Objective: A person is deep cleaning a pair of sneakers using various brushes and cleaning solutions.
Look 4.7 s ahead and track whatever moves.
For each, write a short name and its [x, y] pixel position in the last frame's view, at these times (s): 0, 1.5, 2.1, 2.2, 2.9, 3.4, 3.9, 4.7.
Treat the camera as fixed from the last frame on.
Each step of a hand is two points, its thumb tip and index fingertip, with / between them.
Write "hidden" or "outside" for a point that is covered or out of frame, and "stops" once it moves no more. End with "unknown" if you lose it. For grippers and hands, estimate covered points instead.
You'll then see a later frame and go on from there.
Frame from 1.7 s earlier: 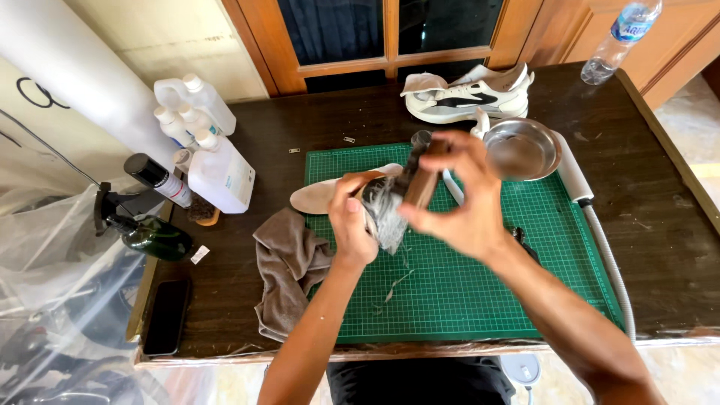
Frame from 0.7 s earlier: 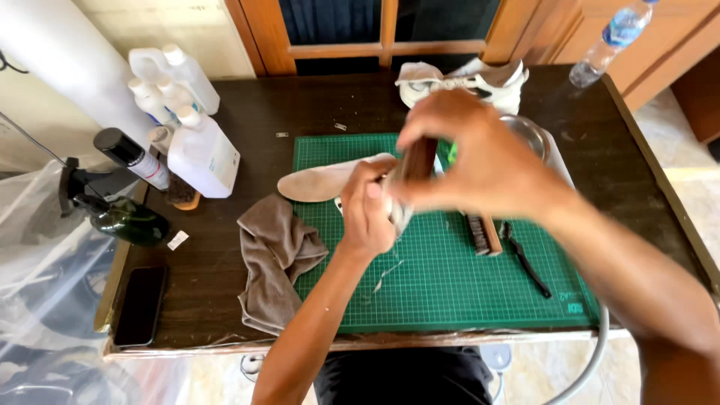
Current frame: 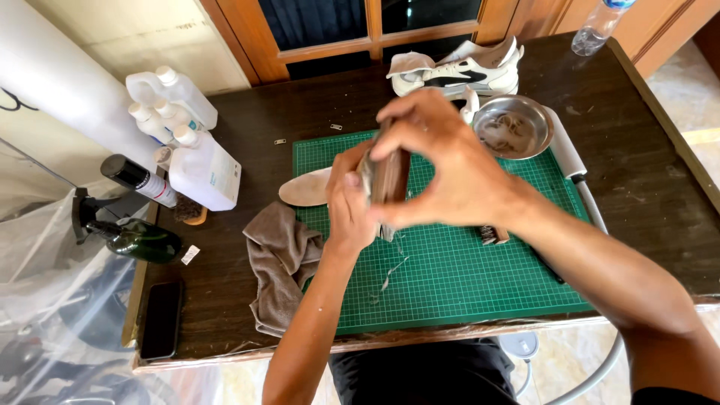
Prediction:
white and black sneaker: [371, 194] [367, 190] [370, 216] [368, 219] [357, 205] [347, 201] [345, 197] [346, 188]
dark wooden scrub brush: [389, 178] [397, 210] [398, 201] [395, 202] [377, 201] [390, 197] [374, 202] [376, 230]
left hand: [345, 172]/[375, 144] [355, 207]/[339, 164] [360, 253]/[341, 204] [360, 254]/[341, 206] [367, 242]/[350, 182] [329, 232]/[333, 179] [336, 228]/[345, 174] [323, 209]/[338, 162]
right hand: [369, 209]/[379, 149] [386, 213]/[395, 202] [386, 190]/[395, 196] [381, 192]/[390, 195] [357, 219]/[375, 181] [367, 229]/[385, 193] [357, 229]/[380, 186] [364, 253]/[382, 215]

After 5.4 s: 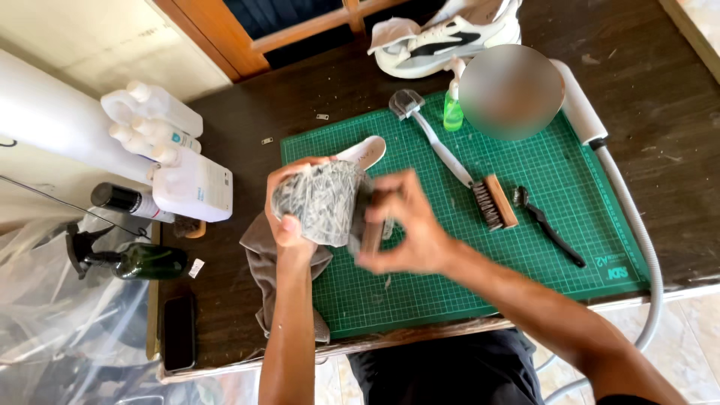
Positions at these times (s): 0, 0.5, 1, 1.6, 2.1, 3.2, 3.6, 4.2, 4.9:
white and black sneaker: [321, 202] [337, 211] [348, 241] [346, 249] [345, 254] [341, 260] [340, 261] [332, 253] [359, 236]
dark wooden scrub brush: [369, 222] [461, 155] [521, 81] [383, 204] [376, 205] [389, 205] [386, 194] [384, 208] [391, 248]
left hand: [287, 222]/[304, 165] [317, 233]/[294, 177] [342, 240]/[306, 214] [355, 248]/[333, 237] [338, 261]/[314, 252] [325, 292]/[306, 277] [323, 292]/[305, 275] [325, 285]/[302, 271] [386, 218]/[365, 205]
right hand: [361, 236]/[377, 200] [441, 169]/[459, 143] [490, 95]/[525, 68] [361, 233]/[377, 195] [349, 215]/[365, 203] [367, 225]/[384, 207] [361, 214]/[374, 202] [369, 216]/[381, 197] [380, 262]/[396, 200]

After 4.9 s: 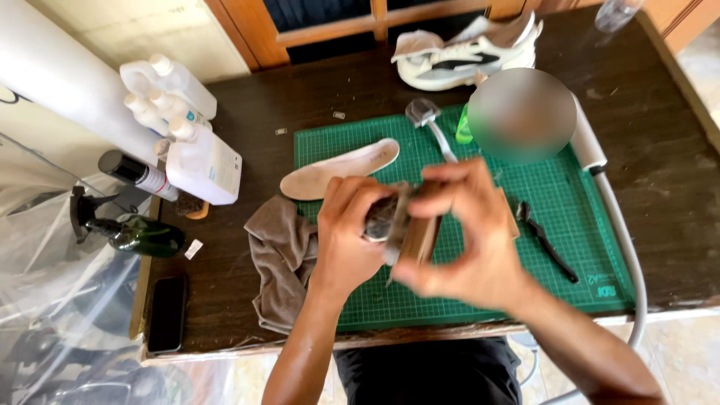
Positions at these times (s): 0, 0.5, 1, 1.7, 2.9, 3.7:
white and black sneaker: [384, 222] [374, 222] [360, 238] [365, 240] [393, 236] [412, 229]
dark wooden scrub brush: [416, 233] [411, 215] [387, 213] [409, 193] [420, 165] [448, 181]
left hand: [409, 208]/[394, 192] [391, 216]/[377, 202] [368, 243]/[342, 231] [364, 251]/[339, 239] [403, 235]/[377, 199] [442, 238]/[419, 147]
right hand: [406, 245]/[426, 190] [394, 230]/[401, 188] [373, 210]/[377, 195] [386, 201]/[401, 190] [390, 185]/[409, 161] [417, 224]/[438, 171]

